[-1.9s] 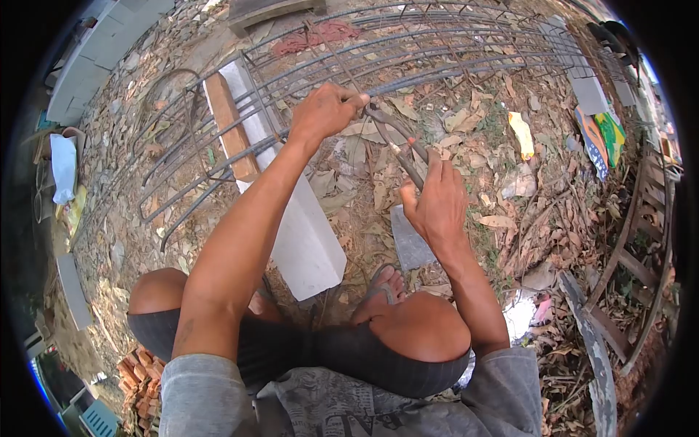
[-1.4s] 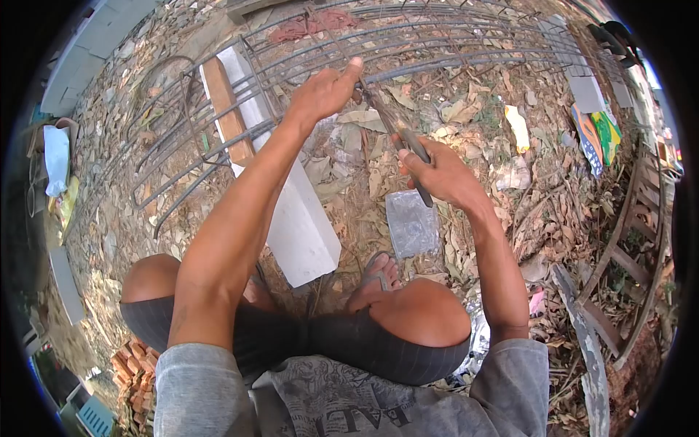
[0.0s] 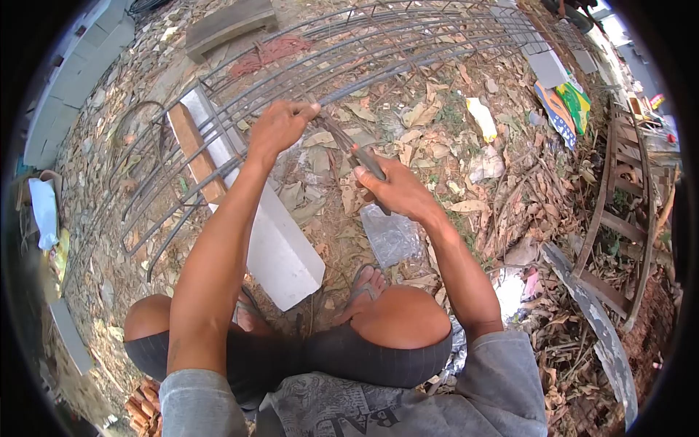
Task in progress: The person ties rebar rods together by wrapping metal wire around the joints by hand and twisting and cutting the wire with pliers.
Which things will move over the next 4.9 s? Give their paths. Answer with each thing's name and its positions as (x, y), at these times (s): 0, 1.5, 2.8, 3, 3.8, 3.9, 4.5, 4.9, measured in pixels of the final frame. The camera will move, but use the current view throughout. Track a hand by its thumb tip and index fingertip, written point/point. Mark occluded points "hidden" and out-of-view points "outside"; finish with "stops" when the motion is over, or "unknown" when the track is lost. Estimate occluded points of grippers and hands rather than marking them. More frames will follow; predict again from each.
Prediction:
long-handled tie-wire pliers: (353, 153) (355, 163) (352, 141) (353, 142) (364, 145) (363, 146) (358, 159) (364, 139)
left hand: (316, 107)/(309, 112) (315, 110)/(306, 117) (300, 77)/(304, 123) (301, 79)/(303, 120) (314, 102)/(303, 116) (314, 103)/(304, 117) (313, 99)/(305, 119) (299, 81)/(302, 118)
right hand: (358, 173)/(360, 171) (358, 194)/(357, 170) (359, 175)/(376, 151) (355, 177)/(372, 156) (371, 167)/(380, 144) (365, 168)/(376, 156) (353, 164)/(346, 172) (378, 164)/(391, 138)

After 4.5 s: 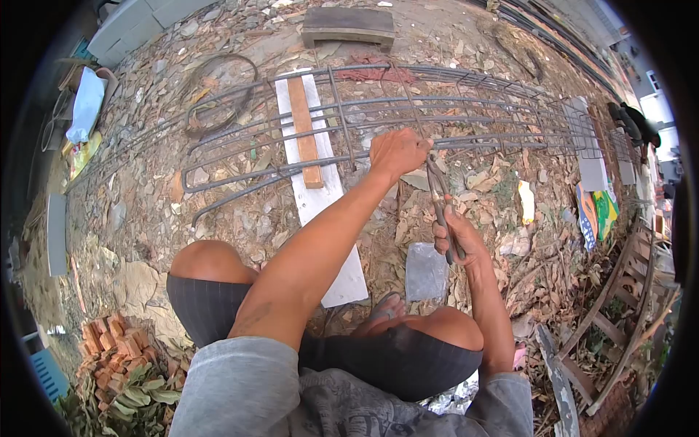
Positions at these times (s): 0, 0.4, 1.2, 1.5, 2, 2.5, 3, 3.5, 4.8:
long-handled tie-wire pliers: (441, 203) (446, 189) (415, 221) (409, 242) (417, 245) stops
short piece of thin tie wire: hidden hidden (442, 194) (422, 221) (456, 207) (363, 180) (351, 167) (378, 155) (355, 162)
left hand: (430, 141)/(413, 152) (426, 121)/(408, 150) (441, 179)/(446, 172) (417, 215)/(424, 209) (455, 216)/(445, 202) (348, 158)/(339, 154) (352, 162)/(344, 163) (357, 157)/(344, 164) (360, 154)/(348, 162)
right hand: (443, 207)/(429, 210) (456, 214)/(473, 198) (420, 218)/(404, 221) (407, 248)/(408, 237) (460, 217)/(447, 226) (376, 189)/(380, 180) (354, 178)/(354, 172) (409, 157)/(412, 157) (358, 167)/(361, 176)

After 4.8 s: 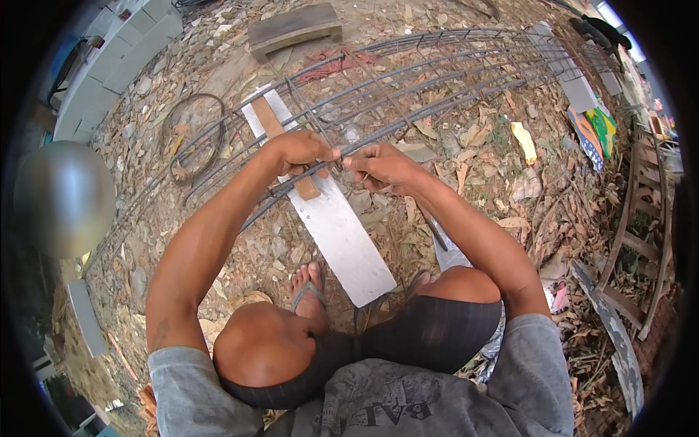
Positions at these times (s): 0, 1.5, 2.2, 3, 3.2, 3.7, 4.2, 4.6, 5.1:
short piece of thin tie wire: (341, 161) (335, 164) (339, 173) (326, 146) (327, 145) (335, 156) (345, 159) (345, 155) (351, 159)
left hand: (343, 152)/(335, 162) (341, 152)/(330, 161) (341, 154)/(334, 163) (333, 164)/(330, 163) (330, 165)/(330, 166) (331, 163)/(331, 162) (343, 151)/(334, 162) stops
right hand: (345, 164)/(351, 172) (342, 190)/(333, 163) (351, 192)/(343, 182) (329, 140)/(335, 130) (320, 147)/(335, 146) (336, 142)/(353, 162) (356, 168)/(354, 159) (346, 163)/(348, 172) (362, 168)/(358, 172)

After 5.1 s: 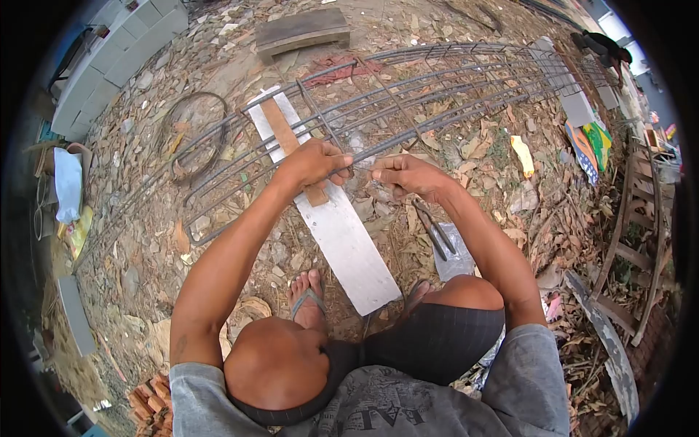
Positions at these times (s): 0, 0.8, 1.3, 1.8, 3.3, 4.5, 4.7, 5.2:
long-handled tie-wire pliers: (435, 229) (435, 227) (504, 148) (403, 199) (384, 220) (393, 204) (397, 201) (386, 206)
right hand: (372, 176)/(367, 180) (431, 240)/(443, 240) (505, 173)/(496, 160) (433, 246)/(426, 190) (380, 247)/(384, 248) (402, 238)/(418, 209) (413, 231)/(428, 199) (382, 242)/(401, 202)

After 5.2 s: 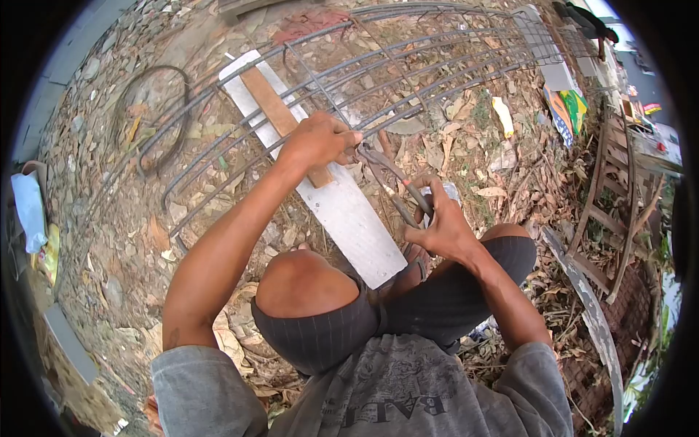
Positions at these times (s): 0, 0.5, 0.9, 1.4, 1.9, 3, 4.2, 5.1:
long-handled tie-wire pliers: (398, 186) (390, 202) (413, 200) (549, 171) (416, 166) hidden (393, 161) (393, 161)
coil of dark tie wire: (151, 120) (151, 120) (151, 120) (151, 120) (151, 120) (149, 116) (158, 130) (84, 166)
left hand: (361, 139)/(348, 145) (362, 138)/(349, 142) (360, 137)/(350, 144) (357, 136)/(342, 145) (230, 95)/(211, 108) (179, 90)/(177, 89) (147, 74)/(151, 71) (111, 153)/(120, 137)
right hand: (401, 226)/(413, 181) (389, 227)/(382, 208) (426, 210)/(408, 206) (553, 193)/(546, 209) (427, 165)/(422, 174) (456, 250)/(459, 251) (422, 364)/(421, 366) (98, 127)/(121, 147)

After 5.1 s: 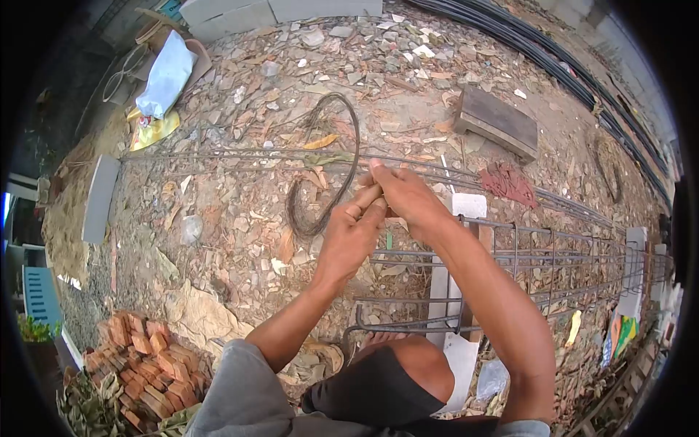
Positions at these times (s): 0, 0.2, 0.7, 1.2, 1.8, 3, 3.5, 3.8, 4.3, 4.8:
coil of dark tie wire: (324, 164) (325, 155) (324, 146) (305, 149) (301, 161) (271, 193) hidden hidden (640, 352) (640, 342)
left hand: (383, 205)/(389, 192) (337, 182)/(335, 172) (361, 118)/(366, 131) (320, 99)/(327, 109) (293, 96)/(307, 111) (237, 146)/(247, 138) (672, 217)/(661, 180) unknown
right hand: (379, 161)/(371, 191) (414, 159)/(397, 167) (437, 273)/(435, 263) (488, 380)/(480, 369) (484, 435)/(481, 415) (542, 421)/(534, 405) (651, 289)/(659, 251) unknown

